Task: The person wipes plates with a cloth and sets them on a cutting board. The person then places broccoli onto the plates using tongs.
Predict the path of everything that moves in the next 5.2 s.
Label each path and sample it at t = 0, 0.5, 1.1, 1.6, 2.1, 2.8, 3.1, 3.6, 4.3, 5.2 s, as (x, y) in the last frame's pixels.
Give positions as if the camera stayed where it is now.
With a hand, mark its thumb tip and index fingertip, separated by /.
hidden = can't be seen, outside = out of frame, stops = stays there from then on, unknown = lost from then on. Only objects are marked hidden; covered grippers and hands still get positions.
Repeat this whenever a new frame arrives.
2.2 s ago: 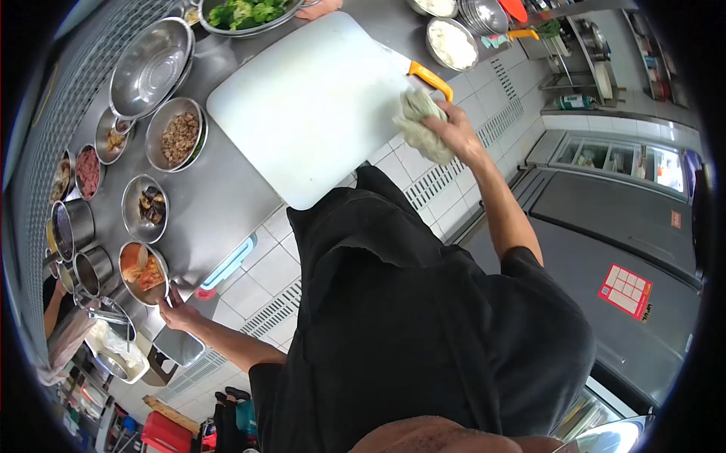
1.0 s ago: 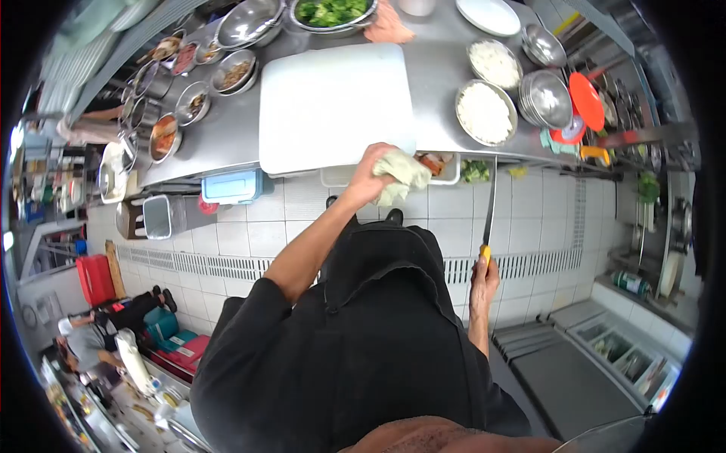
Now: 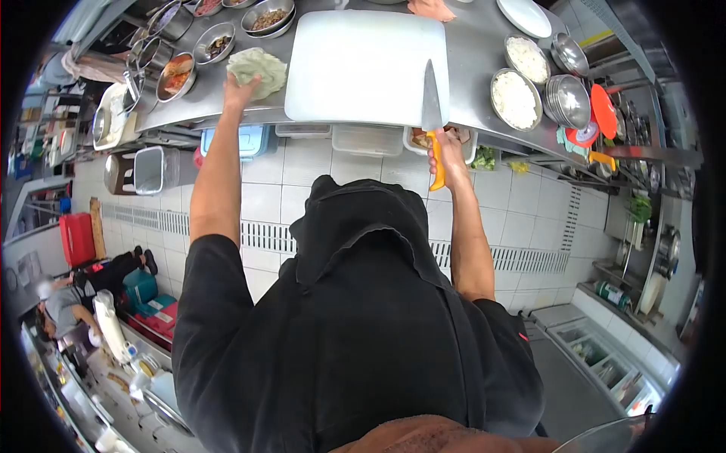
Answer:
knife with orange handle: (432, 122) (362, 109) (288, 117) (197, 185) (155, 170) (354, 234) (396, 280) (260, 81) (384, 82) (404, 49)
pale yellowish rag: (259, 71) (257, 71) (257, 71) (257, 71) (257, 71) (257, 71) (276, 72) (290, 110) (220, 86) (228, 78)
left hand: (257, 75)/(239, 70) (232, 230)/(226, 225) (229, 275)/(228, 274) (247, 303)/(251, 303) (233, 330)/(237, 331) (204, 131)/(197, 109) (264, 89)/(259, 67) (287, 107)/(289, 96) (222, 93)/(217, 69) unknown
right hand: (439, 128)/(431, 144) (364, 110)/(356, 130) (291, 118)/(291, 137) (194, 183)/(205, 195) (160, 174)/(164, 170) (348, 249)/(356, 251) (385, 289)/(384, 291) (283, 132)/(298, 118) (376, 104)/(397, 101) (485, 66)/(499, 66)

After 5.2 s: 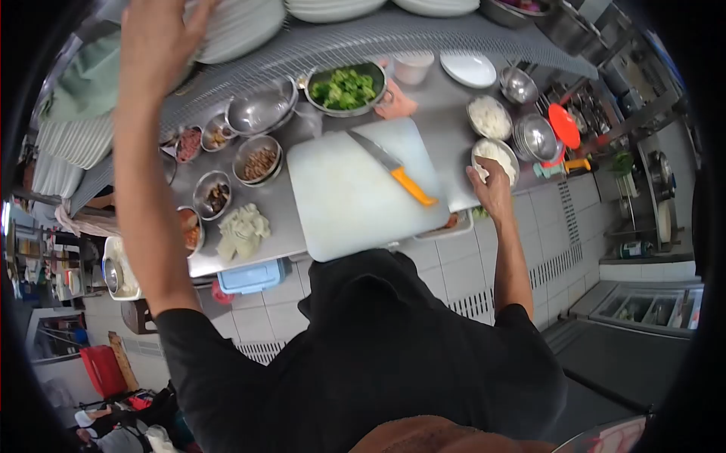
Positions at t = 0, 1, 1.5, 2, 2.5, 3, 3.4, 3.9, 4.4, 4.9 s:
knife with orange handle: (392, 166) (392, 166) (403, 165) (443, 162) (446, 160) (451, 172) (455, 181) stops
white square plate: hidden (340, 163) (325, 167) (318, 171) stops
white square plate: hidden hidden hidden hidden outside (364, 123) (405, 167) stops
light green cloth: (85, 79) (85, 79) (85, 79) (85, 79) (85, 79) (85, 79) (85, 79) (123, 59) (86, 124) (86, 124)
left hand: (211, 5)/outside (353, 204)/(355, 197) (347, 188)/(345, 172) outside outside (418, 192)/(417, 184) (244, 91)/(235, 63) (60, 84)/(58, 89) (44, 122)/(41, 121) (46, 185)/(40, 177)
right hand: (472, 169)/(480, 160) (496, 220)/(499, 214) (427, 195)/(420, 172) (458, 180)/(463, 173) (469, 185)/(473, 171) (482, 165)/(456, 156) (424, 172)/(424, 173) (419, 155)/(423, 157) (203, 27)/(223, 8) (186, 68)/(231, 36)

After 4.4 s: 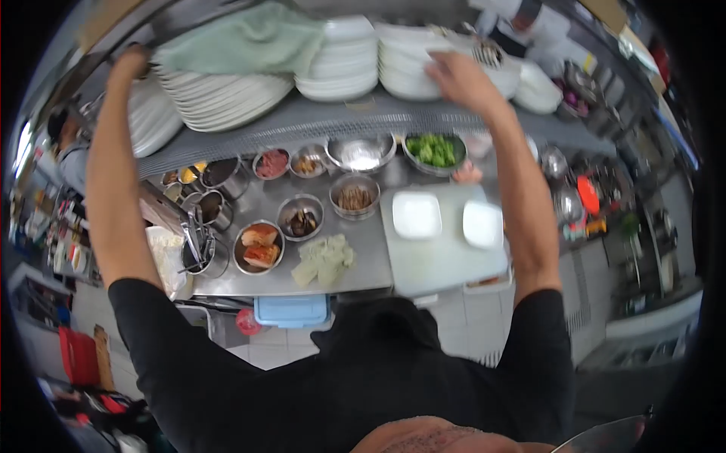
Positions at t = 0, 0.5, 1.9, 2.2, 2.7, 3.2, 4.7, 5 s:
pale yellowish rag: (324, 260) (324, 260) (324, 260) (324, 260) (324, 260) (316, 262) (345, 312) (342, 272)
small metal ladle: hidden hidden hidden hidden (174, 244) (228, 306) (343, 343) (203, 278)
left hand: (145, 57)/(138, 55) (186, 101)/(172, 89) (207, 265)/(197, 257) (208, 234)/(200, 222) (165, 241)/(158, 230) (229, 294)/(221, 282) (334, 359)/(333, 341) (208, 265)/(203, 258)
right hand: (429, 68)/(435, 60) (498, 109)/(506, 104) (436, 339)/(434, 343) (412, 366)/(401, 376) (405, 392)/(400, 401) (311, 276)/(327, 252) (341, 302)/(340, 297) (341, 273)/(343, 260)

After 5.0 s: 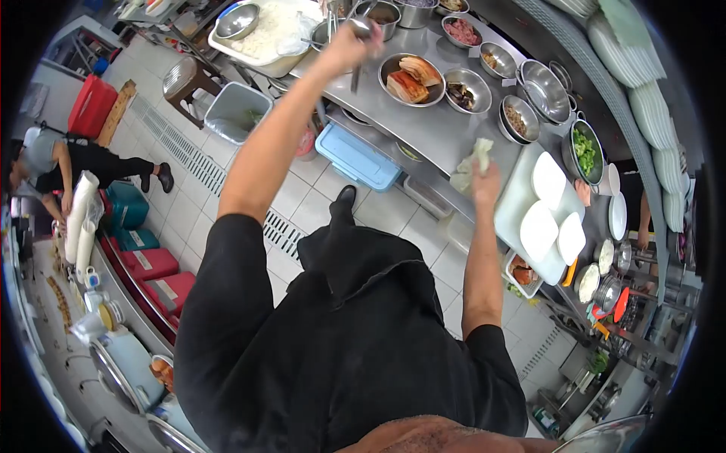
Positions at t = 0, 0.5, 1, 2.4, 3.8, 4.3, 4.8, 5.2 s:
pale yellowish rag: (472, 165) (470, 157) (472, 156) (487, 153) (448, 130) stops
white square plate: (549, 179) (549, 179) (549, 179) (549, 179) (565, 157) (387, 132) (308, 104) (367, 70)
metal tongs: hidden hidden (338, 40) (472, 281) (495, 169) stops
small metal ladle: (358, 54) (360, 10) hidden hidden hidden hidden hidden hidden
left hand: (381, 47)/(379, 38) (368, 12)/(360, 6) (342, 18)/(332, 14) (475, 189)/(490, 188) (543, 157)/(546, 143) (363, 149)/(363, 141) (293, 130)/(293, 124) (334, 81)/(339, 80)
right hand: (476, 165)/(485, 158) (464, 172)/(476, 155) (464, 169)/(478, 154) (463, 292)/(468, 289) (516, 305)/(515, 301) (636, 228)/(641, 217) (679, 132)/(675, 130) (684, 236)/(679, 231)

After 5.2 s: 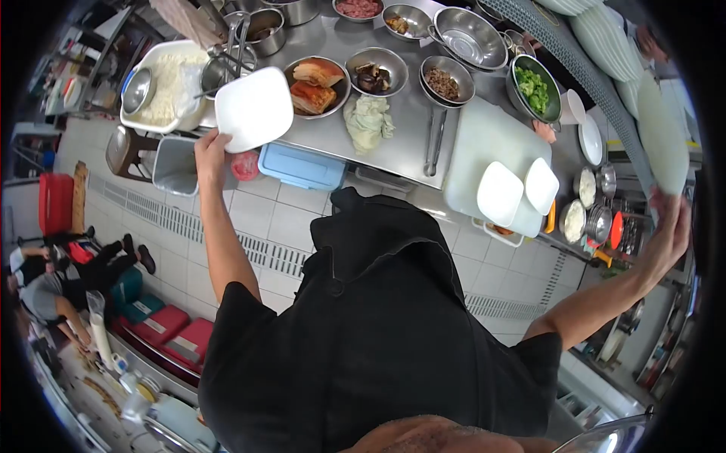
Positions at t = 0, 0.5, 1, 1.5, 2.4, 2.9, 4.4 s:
white square plate: (254, 109) (323, 24) (312, 20) (284, 36) (379, 229) (458, 416) (408, 401)
white square plate: (662, 134) (510, 154) (502, 130) stops
light green cloth: hidden hidden hidden hidden (248, 54) (473, 274) (399, 282)
left hand: (229, 134)/(235, 127) (295, 36)/(298, 37) (292, 39)/(296, 35) (258, 53)/(266, 45) (254, 62)/(234, 25) (422, 333)/(438, 292) (383, 352)/(390, 329)
right hand: (671, 195)/(664, 186) (506, 182)/(511, 182) (508, 156)/(509, 155) unknown

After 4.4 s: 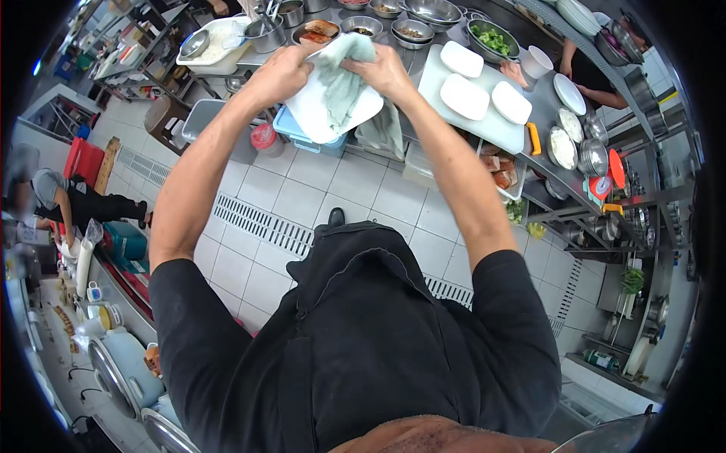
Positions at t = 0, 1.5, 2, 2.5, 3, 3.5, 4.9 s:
white square plate: (331, 100) (304, 100) (319, 101) (332, 87) (357, 91) (365, 88) (450, 76)
light green cloth: (349, 82) (426, 159) (452, 190) (511, 154) (395, 82) (368, 137) (466, 142)
left hand: (315, 65)/(323, 51) (281, 109)/(284, 106) (295, 105)/(300, 105) (307, 92)/(312, 92) (330, 79)/(332, 79) (347, 87)/(341, 83) (438, 50)/(436, 64)
right hand: (340, 68)/(340, 57) (457, 131)/(420, 133) (463, 154)/(469, 178) (566, 155)/(549, 137) (386, 64)/(397, 51) (385, 97)/(388, 96) (489, 79)/(498, 66)

